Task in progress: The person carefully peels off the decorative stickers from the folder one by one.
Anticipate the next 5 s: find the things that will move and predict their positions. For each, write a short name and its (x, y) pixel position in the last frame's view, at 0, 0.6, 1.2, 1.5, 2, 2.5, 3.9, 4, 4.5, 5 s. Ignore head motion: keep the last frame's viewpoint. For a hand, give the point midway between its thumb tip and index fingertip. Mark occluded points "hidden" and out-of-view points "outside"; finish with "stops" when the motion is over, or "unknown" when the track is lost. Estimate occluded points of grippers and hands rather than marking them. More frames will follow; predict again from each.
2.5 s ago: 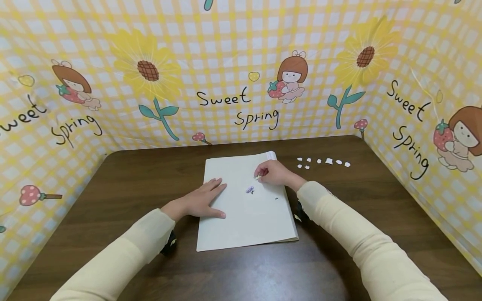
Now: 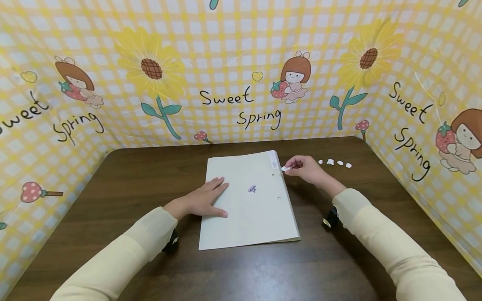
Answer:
small white-backed sticker: (285, 169) (304, 166) (317, 166) (318, 168) stops
right hand: (277, 170) (295, 165) (307, 166) (309, 167) (309, 170) (308, 171) (310, 166) (309, 164) (291, 166) (268, 173)

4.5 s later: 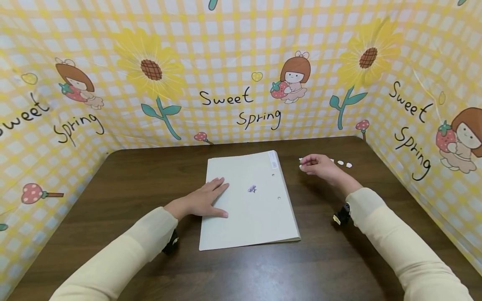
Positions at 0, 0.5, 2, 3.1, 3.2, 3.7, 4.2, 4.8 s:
right hand: (291, 166) (268, 173) (245, 189) (246, 191) (246, 191) (247, 191) (247, 188) (252, 184)

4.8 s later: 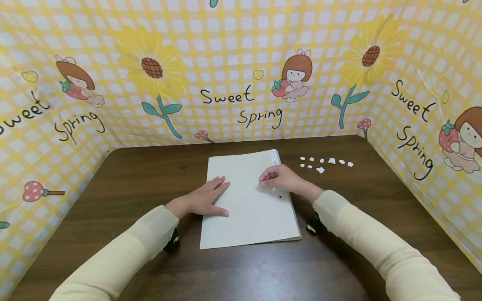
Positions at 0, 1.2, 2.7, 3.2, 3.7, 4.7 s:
purple sticker with white back: (261, 183) (300, 172) (332, 171) stops
right hand: (253, 183) (293, 173) (323, 171) (323, 172) (323, 172) (325, 167)

